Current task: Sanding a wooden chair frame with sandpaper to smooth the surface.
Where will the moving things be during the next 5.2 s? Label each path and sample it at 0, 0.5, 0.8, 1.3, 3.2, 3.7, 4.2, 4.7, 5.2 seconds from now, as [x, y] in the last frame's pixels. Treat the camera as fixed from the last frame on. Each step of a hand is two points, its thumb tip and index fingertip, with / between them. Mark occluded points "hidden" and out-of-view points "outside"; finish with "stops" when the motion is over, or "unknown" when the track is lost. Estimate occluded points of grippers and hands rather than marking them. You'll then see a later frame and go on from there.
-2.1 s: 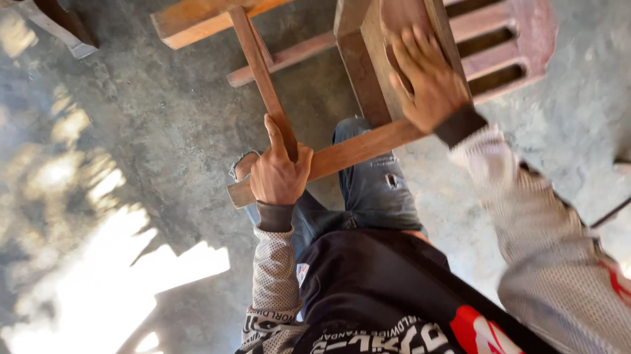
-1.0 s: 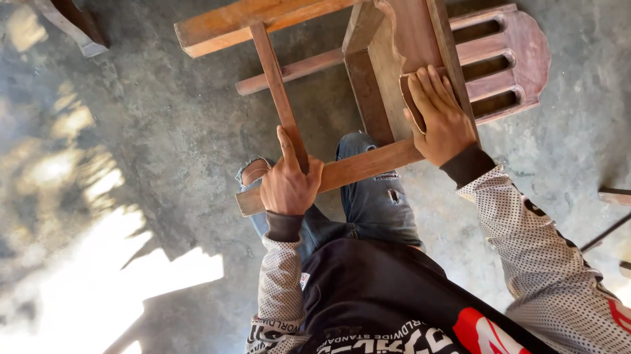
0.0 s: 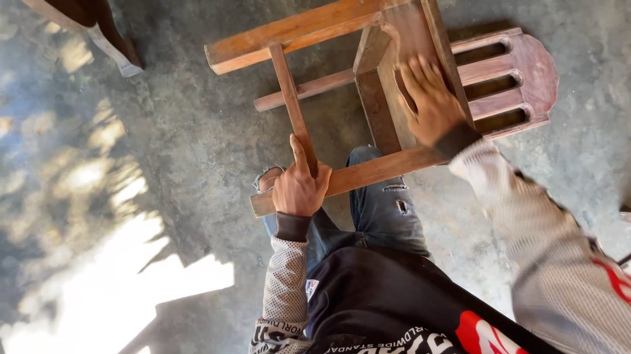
wooden chair: [383, 100] [388, 97] [395, 97] [393, 97] [383, 89] [382, 94] stops
brown piece of sandpaper: [416, 87] [441, 152] [425, 108] [437, 148] [438, 123] [432, 97] [434, 113] [436, 130] [409, 49]
right hand: [397, 93]/[401, 63] [417, 154]/[424, 124] [405, 119]/[416, 88] [414, 148]/[424, 118] [423, 131]/[435, 96] [414, 109]/[430, 71] unknown

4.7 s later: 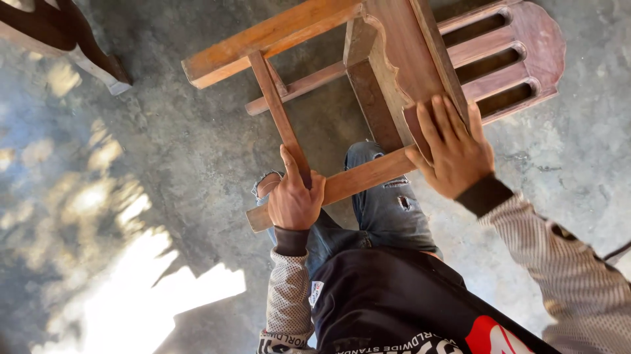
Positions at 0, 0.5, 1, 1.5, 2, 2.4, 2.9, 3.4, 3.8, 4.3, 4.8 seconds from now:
brown piece of sandpaper: [428, 128] [393, 43] [414, 89] [429, 130] [384, 16] [428, 130] [413, 92] [430, 162] [430, 159] [416, 126] [386, 30]
right hand: [407, 144]/[419, 101] [372, 68]/[388, 18] [393, 108]/[409, 60] [406, 142]/[417, 98] [360, 45]/outside [404, 144]/[417, 100] [392, 110]/[403, 63] [408, 175]/[422, 134] [403, 176]/[421, 133] [398, 146]/[414, 97] [363, 50]/[376, 8]

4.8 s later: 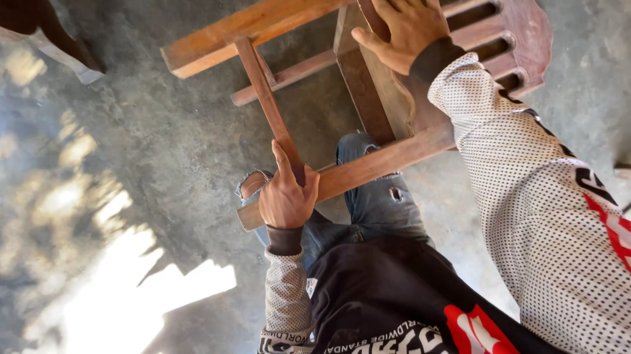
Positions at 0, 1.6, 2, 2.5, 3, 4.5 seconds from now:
brown piece of sandpaper: [385, 15] [385, 19] [394, 37] outside hidden [466, 221]
right hand: [360, 36]/outside [366, 34]/outside [384, 51]/[391, 12] [389, 27]/outside unknown

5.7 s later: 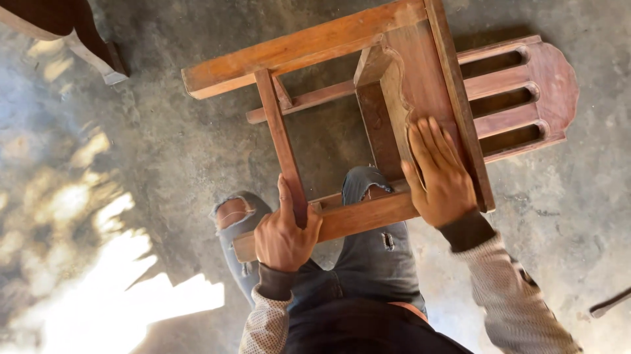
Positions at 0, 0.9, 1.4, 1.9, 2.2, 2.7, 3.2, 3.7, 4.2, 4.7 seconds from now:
wooden chair: [385, 116] [376, 126] [376, 126] [376, 126] [380, 121] [408, 125] [445, 171] [434, 175] [442, 161] [440, 178]
brown piece of sandpaper: [424, 152] [391, 57] [400, 105] [409, 158] [438, 188] [480, 187] [511, 194] [407, 220] [404, 207] [369, 203]
left hand: [311, 212]/[280, 177] outside/[294, 322] outside outside [265, 254]/[250, 238] [331, 252]/[313, 257] [400, 109]/[390, 65] [407, 69]/[373, 79] [438, 41]/[402, 52] [419, 55]/[390, 72]
right hand: [400, 163]/[407, 129] [374, 67]/[381, 27] [395, 116]/[404, 107] [382, 152]/[387, 129] [407, 198]/[423, 164] [458, 197]/[473, 164] [489, 218]/[502, 184] [396, 223]/[402, 194] [396, 224]/[401, 178] [364, 216]/[368, 177]

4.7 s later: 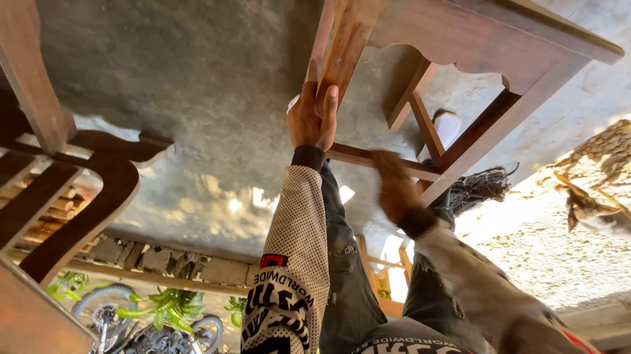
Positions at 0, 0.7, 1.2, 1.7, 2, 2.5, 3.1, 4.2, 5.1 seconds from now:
wooden chair: [444, 61] [435, 74] [434, 72] [431, 71] [433, 68] [432, 71] [425, 63] [403, 68] [409, 71]
brown piece of sandpaper: [386, 172] [397, 178] [386, 171] [337, 157] [337, 155] [344, 163] [417, 178] [416, 183] [422, 179]
left hand: [337, 89]/[326, 93] [349, 99]/[327, 97] [348, 95]/[326, 100] [346, 96]/[326, 99] [344, 96]/[329, 93] [345, 97]/[332, 90] [354, 92]/[325, 96] stops
right hand: [389, 181]/[374, 153] [392, 177]/[385, 158] [392, 180]/[374, 154] [336, 168]/[325, 139] [335, 165]/[324, 138] [339, 177]/[332, 142] [407, 189]/[410, 156] [405, 164]/[395, 178] [418, 193]/[420, 159]

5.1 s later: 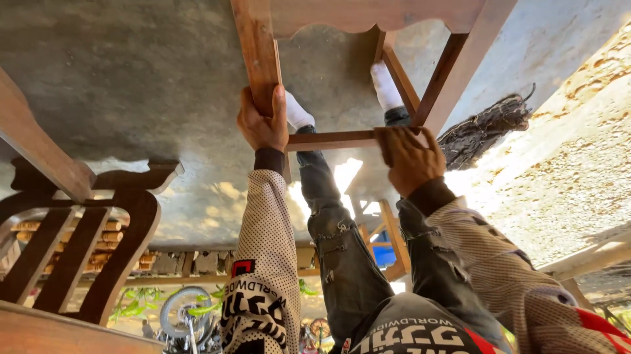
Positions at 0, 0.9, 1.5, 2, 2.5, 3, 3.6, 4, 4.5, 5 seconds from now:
brown piece of sandpaper: [394, 146] [387, 146] [308, 146] [314, 144] [357, 144] [390, 147] [309, 156] [330, 158] [334, 158] [392, 151]
left hand: [283, 88]/[267, 92] [282, 91]/[262, 92] [268, 93]/[263, 93] [266, 100]/[263, 96] [261, 97]/[265, 94] [264, 94]/[265, 92] [260, 93]/[264, 95] [263, 93]/[265, 95] [271, 92]/[266, 86] [260, 114]/[234, 109]
right hand: [395, 161]/[386, 126] [386, 159]/[376, 128] [311, 158]/[291, 134] [319, 154]/[301, 128] [360, 156]/[342, 125] [390, 168]/[377, 128] [297, 168]/[293, 135] [330, 171]/[314, 143] [334, 174]/[322, 138] [408, 171]/[393, 130]

